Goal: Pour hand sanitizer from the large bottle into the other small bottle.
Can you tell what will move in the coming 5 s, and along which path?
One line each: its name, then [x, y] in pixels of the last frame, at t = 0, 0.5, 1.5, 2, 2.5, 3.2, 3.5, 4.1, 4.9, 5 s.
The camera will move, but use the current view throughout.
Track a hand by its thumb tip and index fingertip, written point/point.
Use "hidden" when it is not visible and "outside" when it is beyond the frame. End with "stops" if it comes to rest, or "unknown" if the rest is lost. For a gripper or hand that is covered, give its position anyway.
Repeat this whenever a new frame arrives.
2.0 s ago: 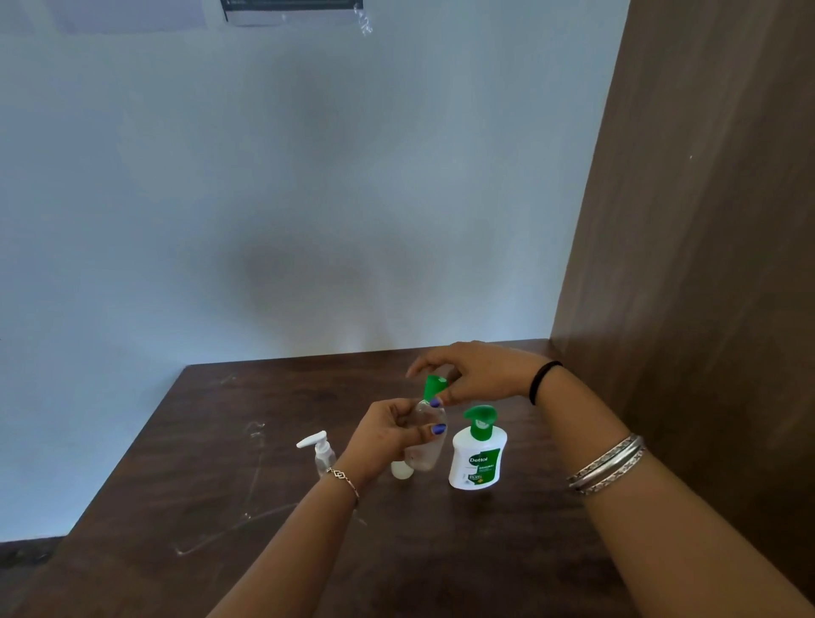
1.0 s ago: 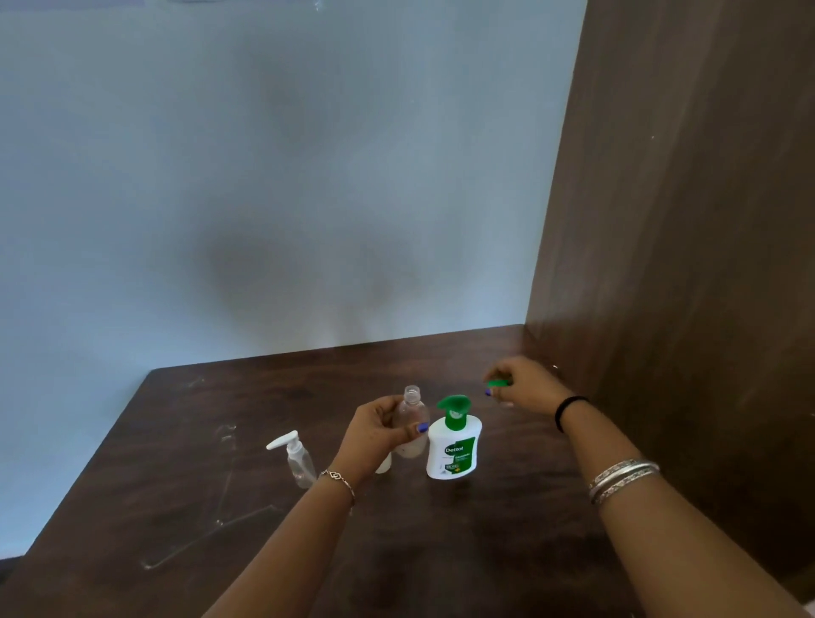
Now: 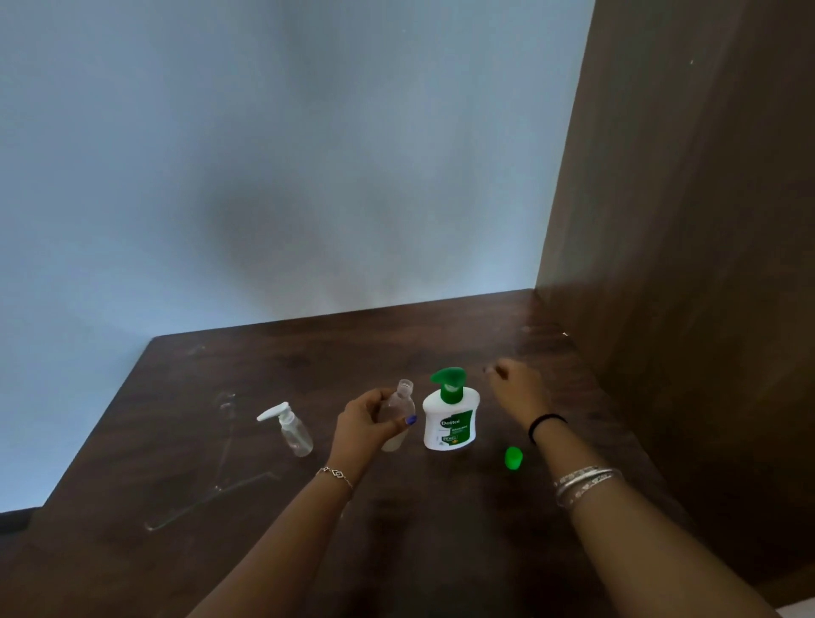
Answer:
small clear plastic bottle: [397, 413] [410, 403] [415, 397] stops
left hand: [414, 420]/[403, 398] [424, 413]/[413, 388] [427, 407]/[420, 380] [424, 406]/[418, 378] [426, 404]/[419, 378] [422, 408]/[413, 381] [425, 406]/[416, 378] stops
right hand: [487, 369]/[490, 387] [433, 357]/[430, 381] [437, 370]/[439, 381] [435, 368]/[439, 382] [435, 367]/[438, 382] [437, 371]/[439, 384] [439, 370]/[443, 383] [434, 367]/[440, 382] stops

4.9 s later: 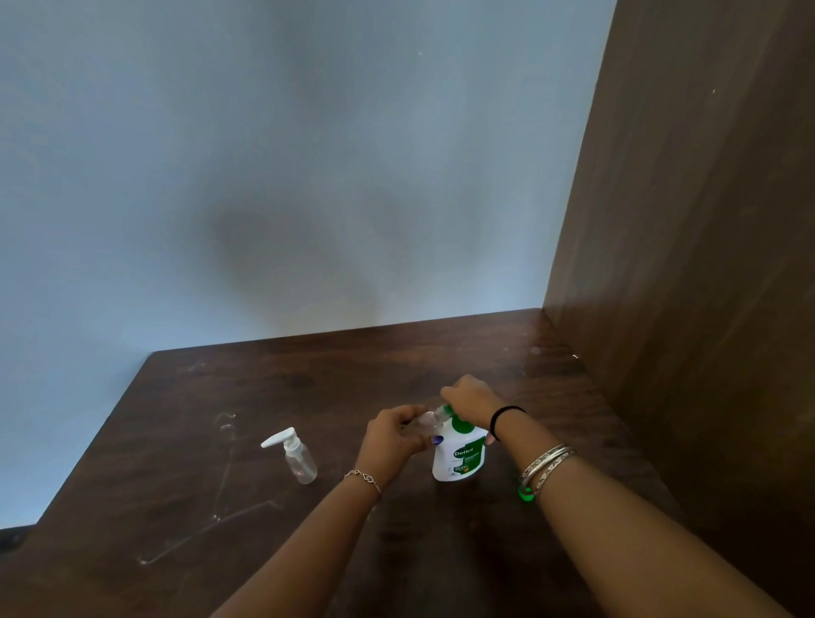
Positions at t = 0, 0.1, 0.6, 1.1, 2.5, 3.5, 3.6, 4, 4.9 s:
left hand: [440, 435]/[429, 406] [442, 435]/[431, 405] [441, 431]/[431, 404] [438, 433]/[432, 405] [432, 436]/[427, 404] [442, 437]/[432, 403] [441, 436]/[432, 403] [441, 437]/[429, 404] [436, 410]/[434, 418]

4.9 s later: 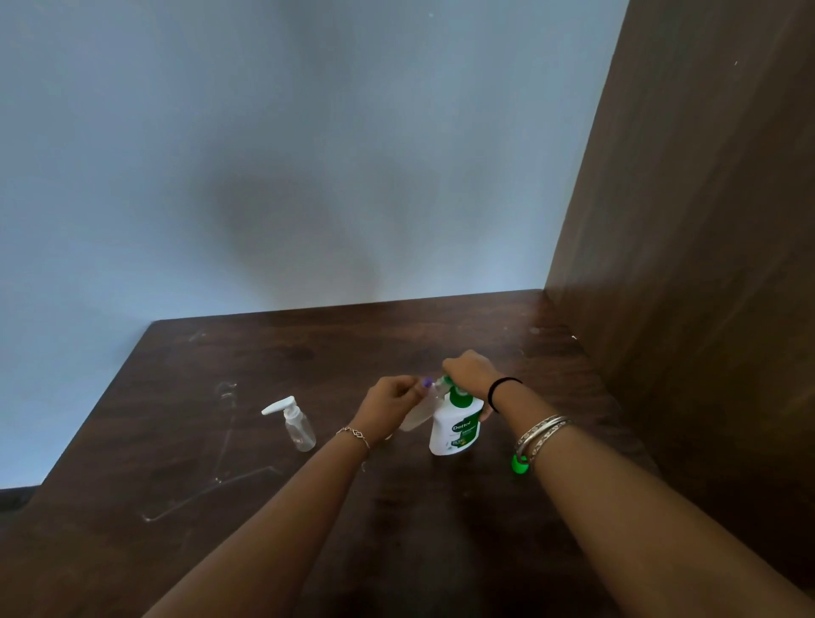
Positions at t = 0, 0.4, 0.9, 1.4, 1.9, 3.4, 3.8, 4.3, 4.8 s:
left hand: [435, 383]/[432, 392] [422, 374]/[430, 395] [433, 417]/[430, 387] stops

